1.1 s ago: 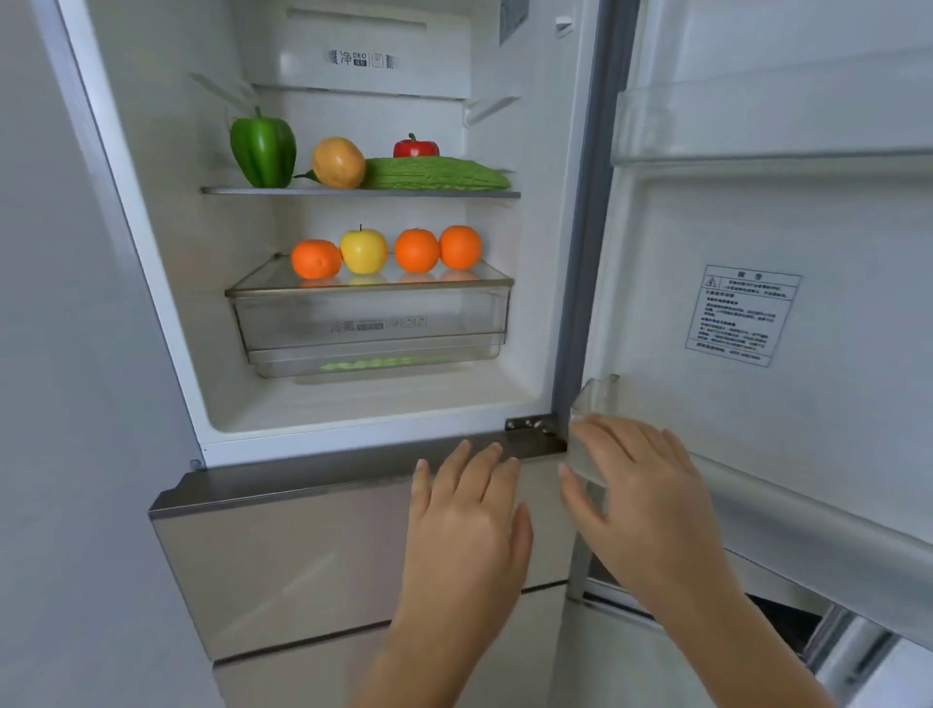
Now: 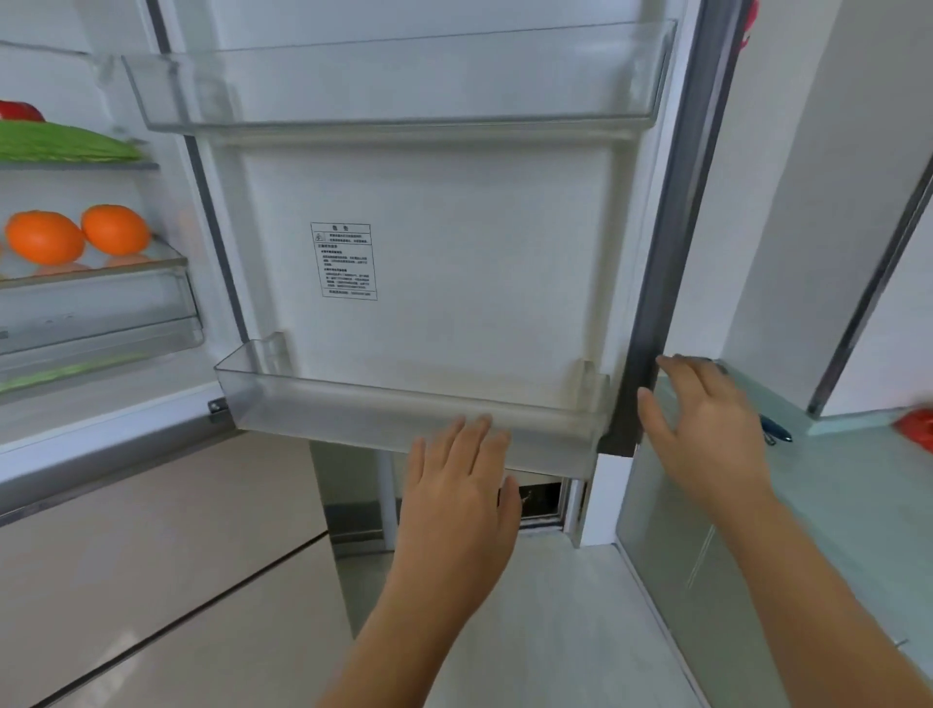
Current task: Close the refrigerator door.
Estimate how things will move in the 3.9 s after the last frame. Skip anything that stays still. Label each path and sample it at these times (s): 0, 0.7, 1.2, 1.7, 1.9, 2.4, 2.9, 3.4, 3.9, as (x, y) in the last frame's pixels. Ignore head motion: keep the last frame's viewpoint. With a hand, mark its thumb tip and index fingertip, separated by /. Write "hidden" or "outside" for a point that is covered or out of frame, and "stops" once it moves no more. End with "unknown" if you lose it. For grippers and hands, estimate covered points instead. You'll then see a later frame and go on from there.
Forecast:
silver refrigerator door: (445, 226) (440, 221) (427, 245) (411, 288) (372, 305) (135, 343) (34, 308) outside (21, 284)
left hand: (507, 477)/(501, 439) (546, 456)/(534, 420) (469, 594)/(452, 535) outside outside unknown
right hand: (648, 386)/(665, 366) (619, 363)/(673, 301) (589, 440)/(683, 363) (404, 678)/(527, 525) outside/(317, 674) outside outside outside outside

